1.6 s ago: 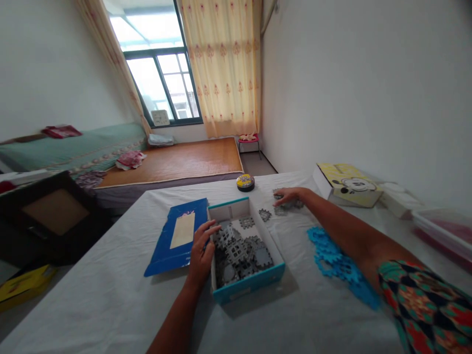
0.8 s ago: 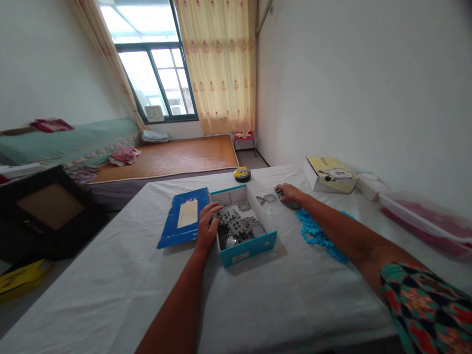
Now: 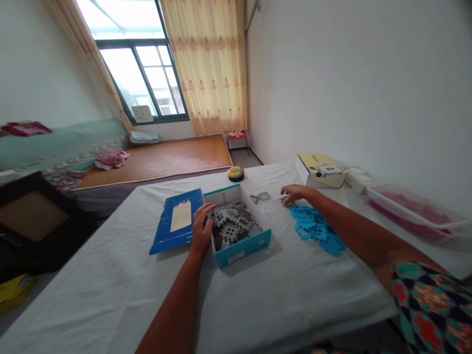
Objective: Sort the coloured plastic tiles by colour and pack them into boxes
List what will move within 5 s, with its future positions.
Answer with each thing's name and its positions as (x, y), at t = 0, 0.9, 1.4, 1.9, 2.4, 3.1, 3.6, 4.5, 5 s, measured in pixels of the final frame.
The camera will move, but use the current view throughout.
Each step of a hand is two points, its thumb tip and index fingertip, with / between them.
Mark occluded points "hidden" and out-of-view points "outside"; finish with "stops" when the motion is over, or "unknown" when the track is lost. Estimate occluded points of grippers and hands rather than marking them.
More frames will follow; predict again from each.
teal shoebox: (236, 226) (236, 226) (236, 226) (234, 226) (279, 174) (288, 176) stops
blue shoebox lid: (178, 219) (178, 219) (178, 219) (178, 219) (178, 219) (178, 219) (179, 216) (295, 166) (286, 168)
handful of grey tiles: (260, 198) (255, 198) (245, 186) hidden hidden hidden hidden hidden hidden
left hand: (209, 219)/(215, 207) (209, 219)/(216, 208) (210, 219)/(216, 207) (206, 215)/(212, 205) (219, 219)/(224, 211) (223, 225)/(234, 219) (232, 234)/(241, 232) stops
right hand: (284, 202)/(281, 193) (257, 208)/(251, 197) (243, 198)/(244, 181) (250, 246)/(249, 240) (289, 185)/(285, 180) (257, 187)/(251, 183) (200, 225)/(188, 225) (315, 177)/(304, 171) (305, 183)/(294, 173)

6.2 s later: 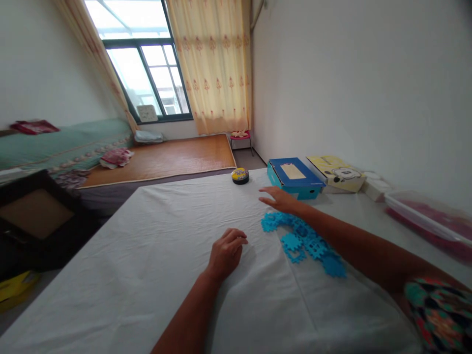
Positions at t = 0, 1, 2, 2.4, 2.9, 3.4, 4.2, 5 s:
round black tin: (240, 180) (235, 184) (233, 194) (233, 194) (233, 194) (233, 194) (229, 198) (232, 223)
round yellow tin lid: (240, 174) (235, 178) (233, 186) (233, 186) (233, 186) (233, 186) (228, 190) (238, 199)
left hand: (239, 243)/(249, 246) (236, 242)/(246, 244) (240, 239)/(248, 243) (237, 239)/(243, 242) (235, 239)/(241, 241) (236, 238)/(242, 240) (231, 241)/(240, 241) (235, 236)/(217, 211)
right hand: (261, 199)/(259, 190) (242, 184)/(243, 172) (311, 195)/(305, 192) (308, 212)/(301, 199) (370, 182)/(387, 176) unknown

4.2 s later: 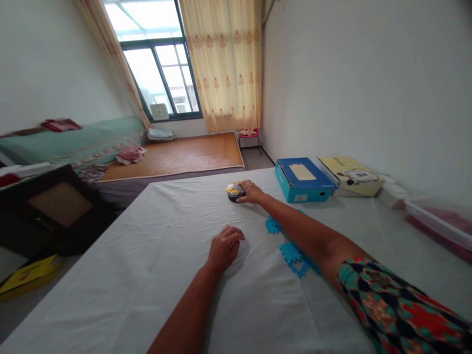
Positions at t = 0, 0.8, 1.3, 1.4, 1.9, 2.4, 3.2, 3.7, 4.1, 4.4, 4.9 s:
round black tin: (236, 197) (238, 223) (239, 222) (242, 220) (242, 213) stops
round yellow tin lid: (235, 189) (245, 199) (265, 207) stops
shallow white box: (394, 194) (394, 194) (394, 194) (394, 194) (399, 172) (384, 160) (261, 241) (248, 230) (246, 241) (247, 243) (229, 232)
white moulded insert tray: hidden hidden hidden hidden (399, 164) (385, 154) (262, 239) (248, 227) (243, 239) (252, 227) (311, 199)
bunch of small white plastic pieces: hidden hidden hidden hidden hidden hidden hidden hidden hidden (247, 240) (228, 226)
left hand: (236, 240)/(246, 241) (241, 236)/(224, 209) (236, 232)/(224, 211) (235, 229)/(224, 210) (227, 222)/(221, 211) (228, 223)/(224, 212) (239, 257)/(234, 215) (224, 249)/(223, 216) (231, 260)/(226, 214) (227, 262)/(225, 215) (214, 256)/(210, 213)
right hand: (237, 201)/(239, 184) (242, 211)/(238, 195) (324, 180)/(322, 176) (364, 178)/(370, 173) (388, 180)/(418, 167) (383, 171)/(409, 150) (285, 262)/(269, 221) (268, 248)/(254, 215) (255, 249)/(251, 233) (263, 229)/(259, 222) (319, 206)/(313, 207)

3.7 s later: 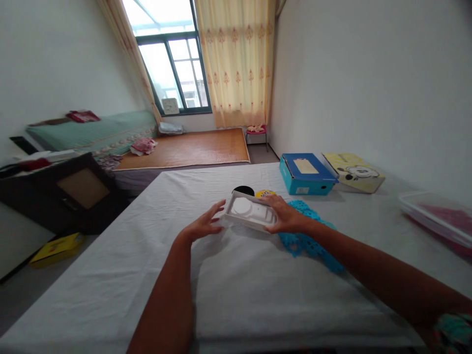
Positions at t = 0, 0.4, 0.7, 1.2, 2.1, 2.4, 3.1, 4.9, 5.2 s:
shallow white box: (249, 212) (247, 223) (247, 224) (234, 212) (238, 185) (244, 181) (246, 179) (259, 249) (259, 249)
white moulded insert tray: (249, 209) (245, 219) (253, 208) (308, 187) (312, 196) (311, 198) (310, 200) (350, 217) (350, 217)
bunch of small white plastic pieces: hidden hidden (248, 225) (231, 211) (231, 188) (237, 188) (239, 192) stops
left hand: (227, 228)/(227, 200) (233, 236)/(230, 198) (229, 238)/(229, 199) (218, 230)/(217, 193) (225, 198)/(227, 169) (228, 191)/(238, 165) (227, 189)/(251, 174) (237, 209)/(242, 210) (237, 200)/(241, 191)
right hand: (266, 230)/(255, 200) (255, 229)/(251, 216) (262, 211)/(260, 206) (315, 193)/(310, 196) (318, 201)/(312, 202) (317, 203)/(309, 202) (316, 205)/(308, 202) unknown

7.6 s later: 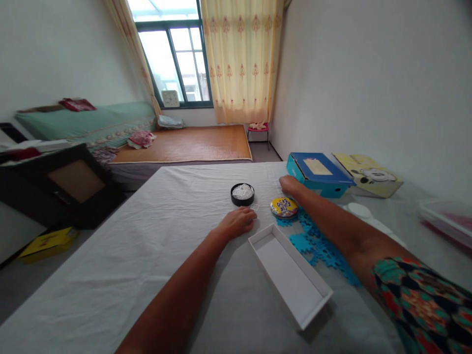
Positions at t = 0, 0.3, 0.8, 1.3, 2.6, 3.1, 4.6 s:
round black tin: (243, 195) (243, 195) (243, 195) (243, 195) (243, 195) (243, 195) (270, 185)
round yellow tin lid: (284, 206) (284, 206) (284, 206) (284, 206) (237, 190) (235, 188) (270, 176)
handful of small white plastic pieces: (254, 222) (252, 217) (250, 214) (248, 215) hidden hidden hidden
left hand: (251, 222)/(257, 220) (248, 220)/(253, 217) (248, 219)/(251, 213) (246, 221)/(246, 215) (219, 192)/(223, 188) (226, 203)/(226, 186) (230, 203)/(233, 194)
right hand: (278, 191)/(279, 186) (259, 181)/(255, 178) (256, 214)/(254, 209) (256, 223)/(253, 215) (235, 201)/(232, 182) (234, 196)/(233, 181) (262, 185)/(266, 169)

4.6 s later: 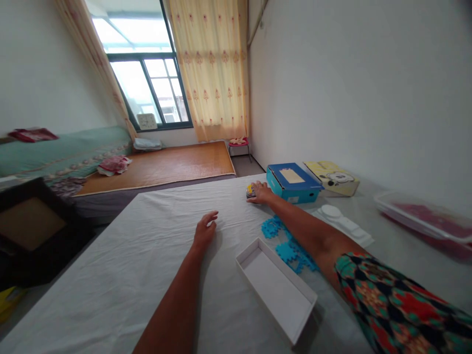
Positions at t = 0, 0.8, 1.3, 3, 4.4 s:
handful of blue tiles: hidden (306, 237) (302, 227) (274, 278) (274, 278)
handful of blue tiles: hidden (286, 220) (286, 220) (285, 218) (262, 258)
left hand: (216, 223)/(219, 213) (244, 234)/(249, 230) (243, 236)/(248, 231) (240, 231)/(244, 225) (241, 231)/(245, 226)
right hand: (247, 200)/(249, 183) (291, 240)/(282, 215) (295, 228)/(291, 209) (287, 228)/(280, 207) (276, 235)/(265, 212)

